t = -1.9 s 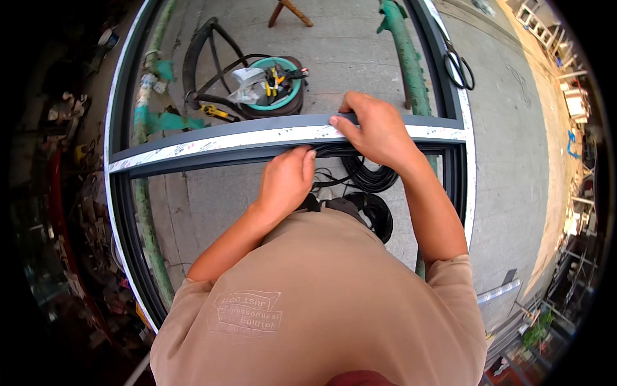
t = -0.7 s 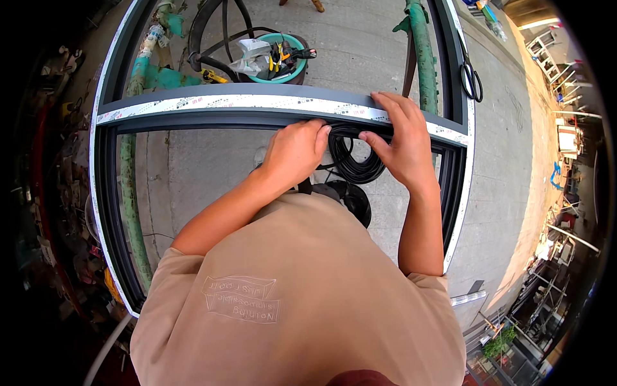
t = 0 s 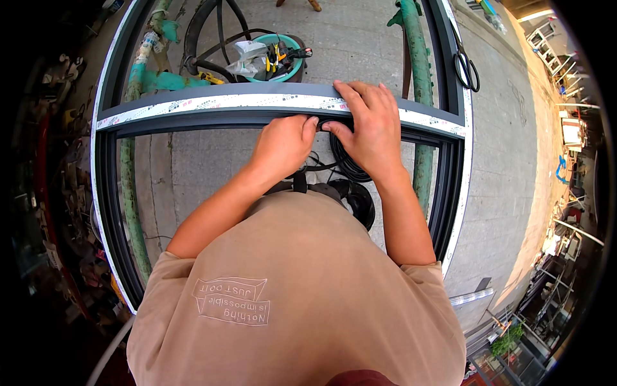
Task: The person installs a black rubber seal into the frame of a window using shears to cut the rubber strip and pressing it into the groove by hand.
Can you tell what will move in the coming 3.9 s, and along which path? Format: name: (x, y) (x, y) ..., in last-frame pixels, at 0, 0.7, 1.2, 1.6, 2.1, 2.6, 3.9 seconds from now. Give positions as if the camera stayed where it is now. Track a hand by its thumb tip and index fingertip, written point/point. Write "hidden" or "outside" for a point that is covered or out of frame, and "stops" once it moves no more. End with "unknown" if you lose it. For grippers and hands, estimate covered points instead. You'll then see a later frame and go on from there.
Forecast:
black rubber seal strip: (321, 124) (318, 122) (294, 141) (261, 137) (225, 120) (249, 117) (243, 118)
left hand: (314, 121)/(307, 129) (311, 130)/(303, 133) (271, 168)/(265, 161) (242, 166)/(236, 160) (183, 145)/(183, 151) (191, 145)/(198, 138) (197, 141)/(204, 142)
right hand: (330, 126)/(339, 84) (330, 125)/(336, 84) (338, 125)/(340, 84) (341, 124)/(342, 82) (332, 125)/(338, 84) (323, 125)/(343, 84) (308, 121)/(312, 80)

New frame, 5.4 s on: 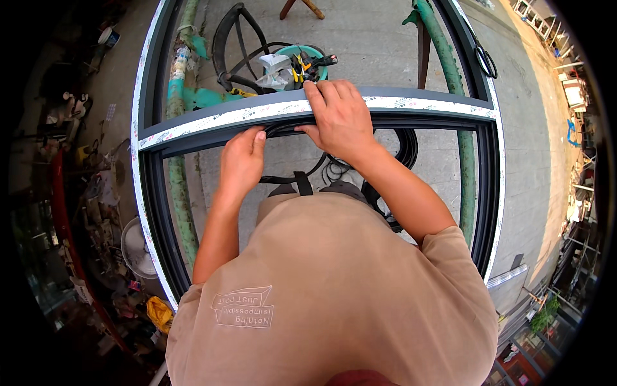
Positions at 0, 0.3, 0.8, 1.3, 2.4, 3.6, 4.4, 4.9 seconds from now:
black rubber seal strip: (280, 126) (277, 128) (276, 131) (304, 128) (318, 127) (316, 127) (273, 132) (275, 130)
left hand: (263, 133)/(261, 129) (262, 131)/(260, 130) (260, 130)/(260, 136) (248, 132)/(251, 135) (237, 130)/(245, 136) (243, 131)/(250, 138) (264, 129)/(263, 138) (268, 131)/(262, 142)
right hand: (305, 129)/(310, 85) (297, 129)/(301, 84) (295, 129)/(293, 87) (350, 124)/(371, 83) (382, 124)/(399, 85) (374, 124)/(385, 84) (287, 135)/(280, 89) (283, 132)/(282, 92)

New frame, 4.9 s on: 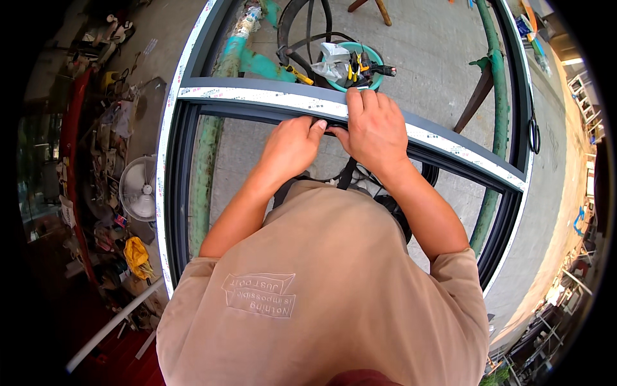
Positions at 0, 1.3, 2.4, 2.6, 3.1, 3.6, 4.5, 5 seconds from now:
black rubber seal strip: (330, 126) (276, 118) (279, 113) (278, 116) (281, 117) (279, 116) (273, 114) (272, 112)
left hand: (322, 125)/(311, 133) (251, 133)/(249, 137) (249, 119)/(243, 133) (252, 122)/(245, 137) (256, 126)/(249, 143) (255, 124)/(245, 138) (255, 119)/(247, 130) (255, 108)/(252, 124)
right hand: (336, 131)/(351, 94) (341, 127)/(362, 89) (342, 132)/(363, 93) (341, 132)/(362, 91) (345, 123)/(360, 93) (334, 126)/(340, 83) (297, 117)/(300, 75) (295, 115)/(296, 78)

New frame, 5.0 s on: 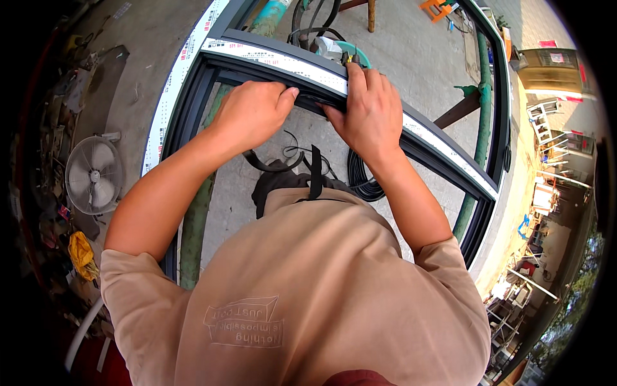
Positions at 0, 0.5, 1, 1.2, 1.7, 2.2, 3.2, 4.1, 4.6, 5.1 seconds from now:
black rubber seal strip: (308, 98) (309, 97) (306, 94) (304, 93) (304, 97) (299, 91) (312, 95) (339, 110) (301, 99) (286, 88)
left hand: (295, 88)/(276, 106) (294, 90)/(276, 105) (294, 88)/(277, 104) (294, 89)/(277, 105) (296, 89)/(279, 102) (282, 79)/(268, 90) (269, 73)/(254, 88) (287, 84)/(272, 94) (290, 85)/(274, 98) (283, 96)/(270, 100)
right hand: (330, 107)/(349, 69) (329, 109)/(349, 64) (312, 105)/(343, 64) (315, 98)/(345, 63) (318, 104)/(345, 64) (304, 98)/(335, 71) (344, 115)/(366, 79) (395, 140)/(408, 96) (315, 113)/(325, 55) (300, 96)/(298, 44)

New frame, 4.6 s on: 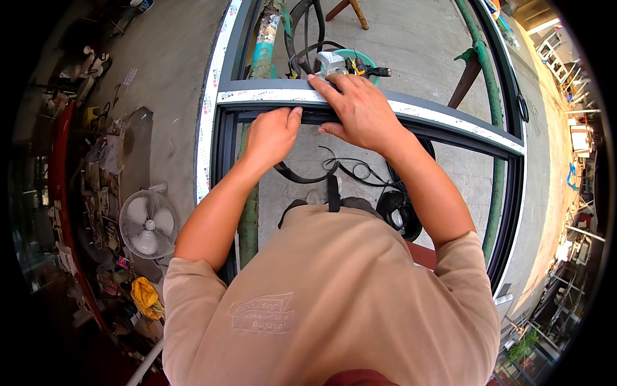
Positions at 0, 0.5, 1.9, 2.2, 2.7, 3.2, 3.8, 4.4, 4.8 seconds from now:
black rubber seal strip: (310, 118) (296, 113) (259, 112) (267, 113) (273, 112) (273, 109) stops
left hand: (298, 110)/(290, 123) (296, 120)/(287, 126) (252, 122)/(251, 124) (260, 128)/(255, 127) (264, 127)/(263, 134) (264, 126)/(264, 131) (266, 123)/(266, 131) (266, 114)/(266, 125) (265, 111)/(267, 123)
right hand: (326, 126)/(315, 77) (310, 116)/(291, 75) (310, 112)/(296, 69) (307, 115)/(299, 70) (300, 112)/(299, 72) (296, 115)/(299, 74) (295, 105)/(305, 75) (286, 99)/(308, 75) (283, 105)/(299, 76)

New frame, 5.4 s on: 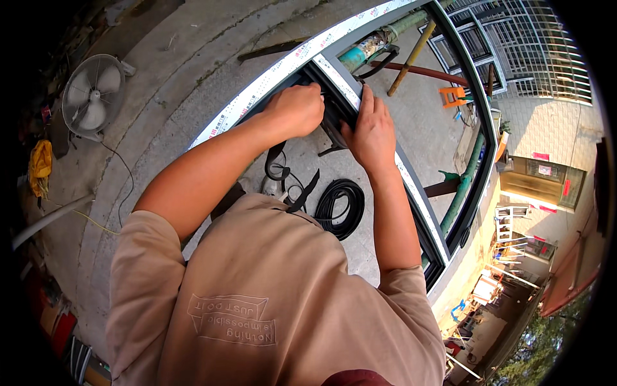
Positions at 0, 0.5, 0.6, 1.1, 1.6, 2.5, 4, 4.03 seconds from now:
black rubber seal strip: (330, 102) (326, 99) (326, 98) (327, 104) (327, 102) (312, 96) (288, 79) (288, 79)
left hand: (319, 100)/(308, 102) (317, 96)/(303, 95) (317, 96)/(303, 95) (317, 98)/(304, 97) (317, 99)/(305, 98) (309, 104)/(295, 94) (279, 107)/(268, 91) (278, 108)/(268, 91)
right hand: (346, 123)/(370, 88) (331, 119)/(361, 76) (326, 114)/(355, 68) (357, 144)/(382, 107) (352, 135)/(378, 107) (325, 101)/(340, 63) stops

